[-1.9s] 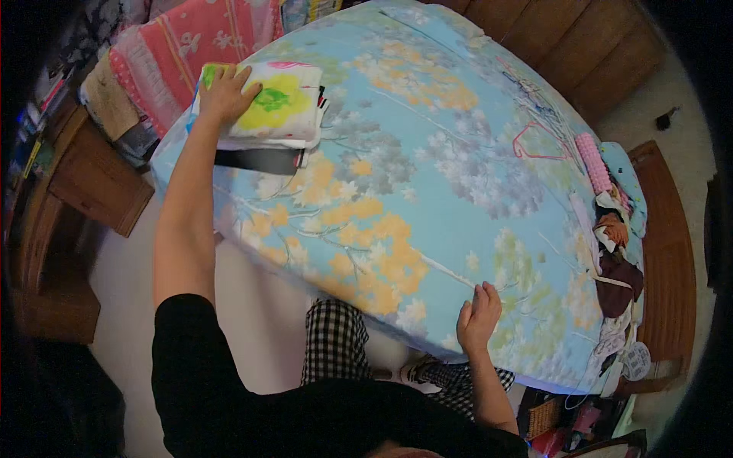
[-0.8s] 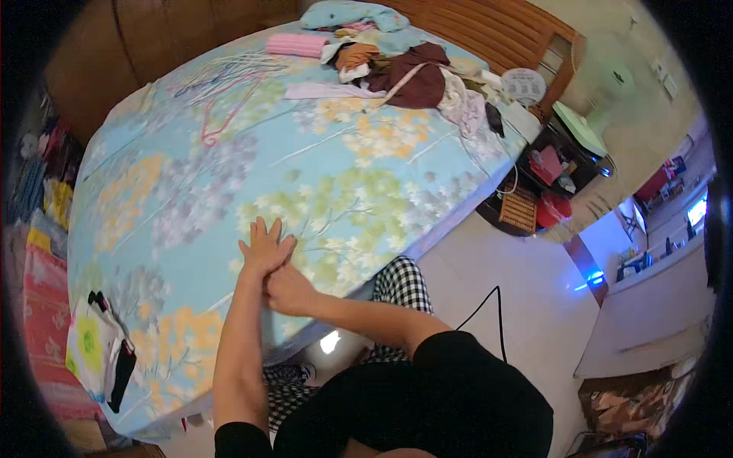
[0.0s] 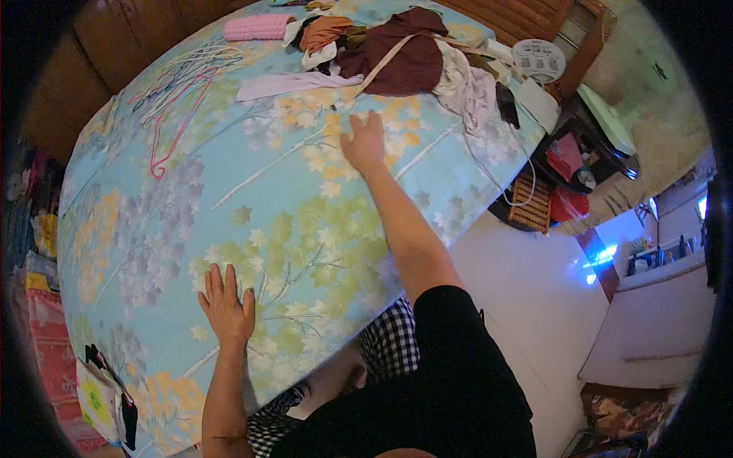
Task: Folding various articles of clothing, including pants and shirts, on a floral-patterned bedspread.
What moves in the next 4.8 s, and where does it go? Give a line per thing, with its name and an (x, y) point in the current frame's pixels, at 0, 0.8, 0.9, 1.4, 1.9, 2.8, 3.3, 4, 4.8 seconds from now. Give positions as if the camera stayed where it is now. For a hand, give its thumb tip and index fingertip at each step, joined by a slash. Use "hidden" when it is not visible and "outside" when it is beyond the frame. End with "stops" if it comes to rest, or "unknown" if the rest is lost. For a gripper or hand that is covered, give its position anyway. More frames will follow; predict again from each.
maroon pants: (401, 55) (403, 55) (390, 70) (283, 326) (313, 354) (214, 438) (249, 433) (203, 336) (217, 339)
left hand: (247, 292)/(228, 267) (253, 291)/(234, 268) (253, 289)/(235, 268) (235, 289)/(236, 279) (311, 336)/(292, 309) (210, 424)/(187, 419) (182, 373)/(153, 365) (133, 402)/(135, 398) (224, 427)/(210, 420)
right hand: (343, 136)/(355, 116) (401, 106)/(402, 107) (384, 126)/(387, 127) (313, 433)/(320, 426) (322, 426)/(314, 424) (304, 388)/(299, 389) (379, 420)/(355, 399) (371, 276)/(356, 274) (290, 260)/(291, 247)

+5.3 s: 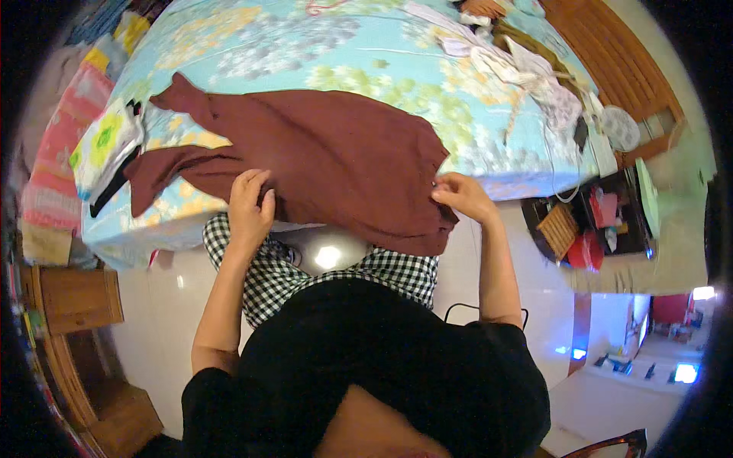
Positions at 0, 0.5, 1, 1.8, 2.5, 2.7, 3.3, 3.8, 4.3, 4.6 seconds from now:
maroon pants: (321, 158) (330, 160) (317, 173) (285, 210) (200, 269) (176, 151) (267, 40) (303, 128) (313, 174) (287, 170)
left hand: (269, 192)/(266, 173) (283, 206)/(286, 196) (343, 237)/(354, 213) (191, 191)/(179, 167) (36, 306)/(36, 277) unknown
right hand: (436, 196)/(441, 186) (428, 151)/(444, 145) (363, 252)/(369, 219) (395, 224)/(382, 217) (334, 226)/(324, 225) (286, 34)/(285, 35) (418, 41)/(401, 28) (428, 130)/(418, 123) (403, 131)/(398, 115) (378, 200)/(367, 184)

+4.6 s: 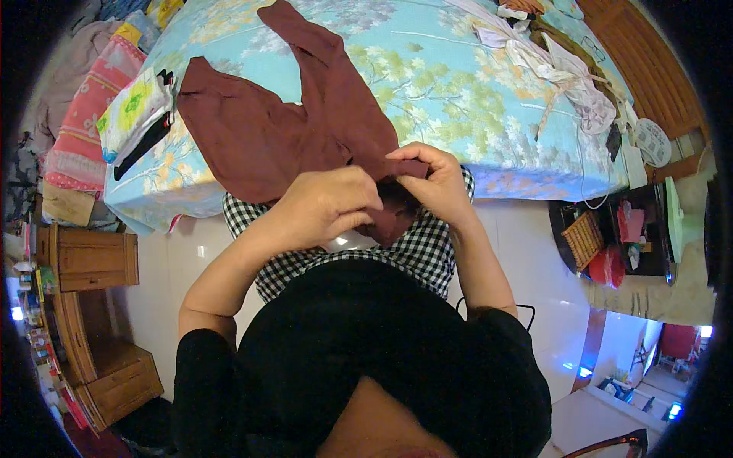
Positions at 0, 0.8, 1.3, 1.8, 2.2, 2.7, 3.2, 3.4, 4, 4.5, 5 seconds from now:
maroon pants: (309, 137) (312, 138) (359, 144) (385, 145) (398, 162) (401, 158) (414, 162) (425, 164) (371, 116) (397, 136) (402, 155)
left hand: (367, 221)/(372, 207) (379, 207)/(387, 178) (275, 154)/(276, 134) (228, 126)/(231, 119) (157, 158)/(155, 148) (191, 115)/(192, 107) (381, 110)/(386, 102) (350, 78)/(352, 78) outside (272, 45)/(278, 31) (203, 114)/(205, 110)
right hand: (400, 176)/(390, 159) (443, 200)/(447, 189) (542, 210)/(548, 197) (601, 222)/(611, 206) (608, 236)/(610, 217) (589, 243)/(591, 229) (589, 268)/(594, 250) (594, 278)/(600, 259) (609, 264)/(609, 248) (581, 191)/(581, 182) (582, 184)/(578, 176)

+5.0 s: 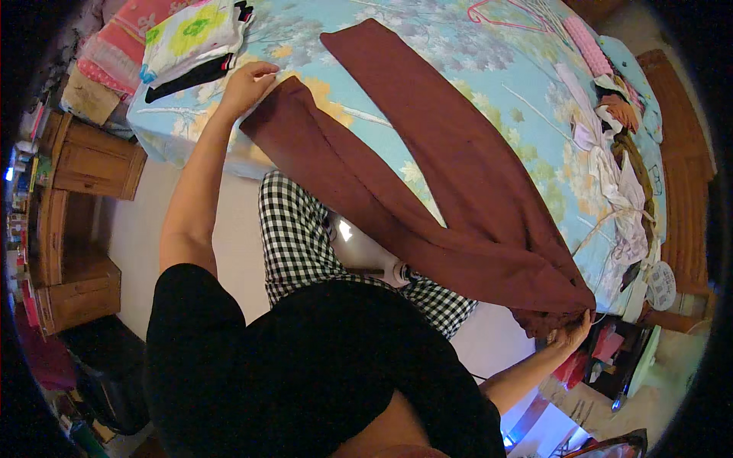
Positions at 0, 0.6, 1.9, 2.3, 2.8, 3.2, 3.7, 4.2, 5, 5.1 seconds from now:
maroon pants: (447, 200) (452, 197) (433, 184) (436, 158) (431, 161) (429, 179) (423, 179) (422, 158) stops
left hand: (271, 74)/(274, 69) (264, 71)/(261, 66) (331, 7)/(329, 5) (224, 2)/(227, 2) (169, 22)/(178, 15) (249, 48)/(243, 47) (260, 57)/(256, 59) (247, 54)/(240, 53) (348, 105)/(353, 74) (293, 77)/(293, 53)
right hand: (588, 309)/(588, 298) (587, 313)/(587, 302) (587, 310)/(591, 303) (611, 317)/(619, 310) (650, 301)/(654, 294) (592, 213)/(594, 212) (543, 168)/(547, 160) (536, 160)/(538, 159) (463, 149)/(473, 126) (460, 148)/(471, 123)

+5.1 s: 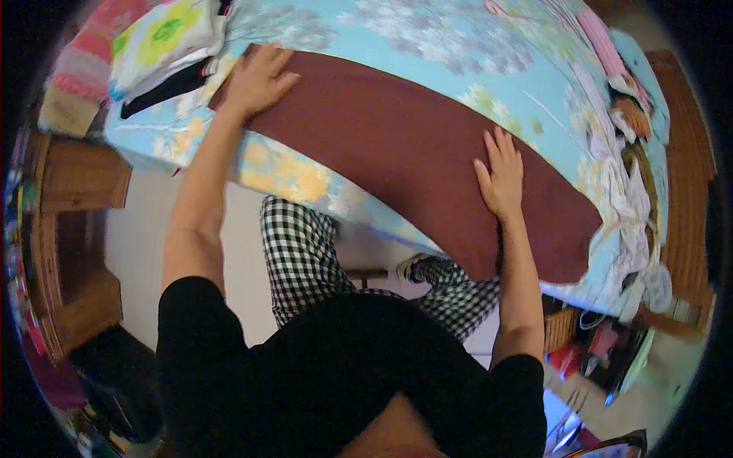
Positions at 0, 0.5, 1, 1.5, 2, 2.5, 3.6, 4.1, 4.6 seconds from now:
maroon pants: (407, 155) (407, 155) (407, 155) (407, 155) (407, 155) (407, 155) (451, 144) stops
left hand: (290, 77)/(287, 49) (297, 57)/(296, 33) unknown
right hand: (477, 161)/(489, 133) (471, 139)/(500, 119) (509, 181)/(530, 157) (553, 190)/(574, 182) (503, 201)/(529, 183) (483, 267)/(511, 245) (547, 248)/(548, 249) (468, 243)/(486, 216) (463, 232)/(488, 205)

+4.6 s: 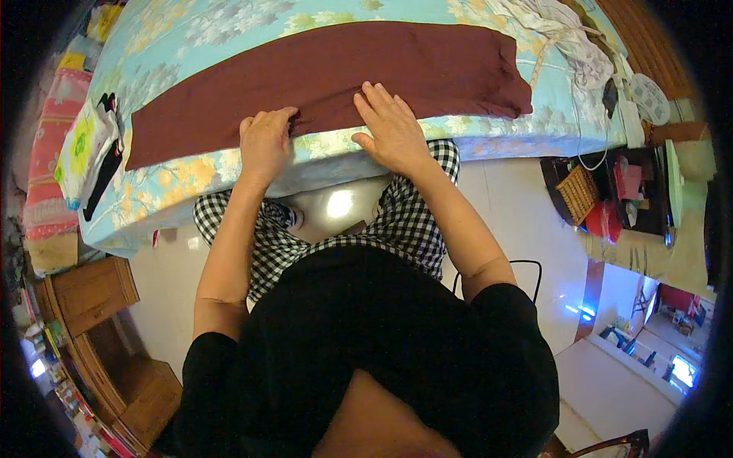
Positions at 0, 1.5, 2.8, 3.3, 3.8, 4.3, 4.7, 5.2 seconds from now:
maroon pants: (326, 80) (355, 80) (308, 87) (308, 87) (341, 74) (410, 69) (423, 71) (413, 69)
left hand: (288, 128)/(294, 112) (376, 157)/(378, 109) (237, 133)/(205, 122) (149, 148)/(159, 156) (124, 110)/(126, 105) (466, 74)/(455, 61) (338, 114)/(345, 75) (343, 145)/(351, 102)
right hand: (357, 135)/(361, 96) (498, 84)/(516, 75) (354, 159)/(362, 102) (350, 157)/(360, 100) (334, 158)/(348, 102) (332, 158)/(346, 109) (335, 164)/(346, 130) (427, 106)/(451, 93)

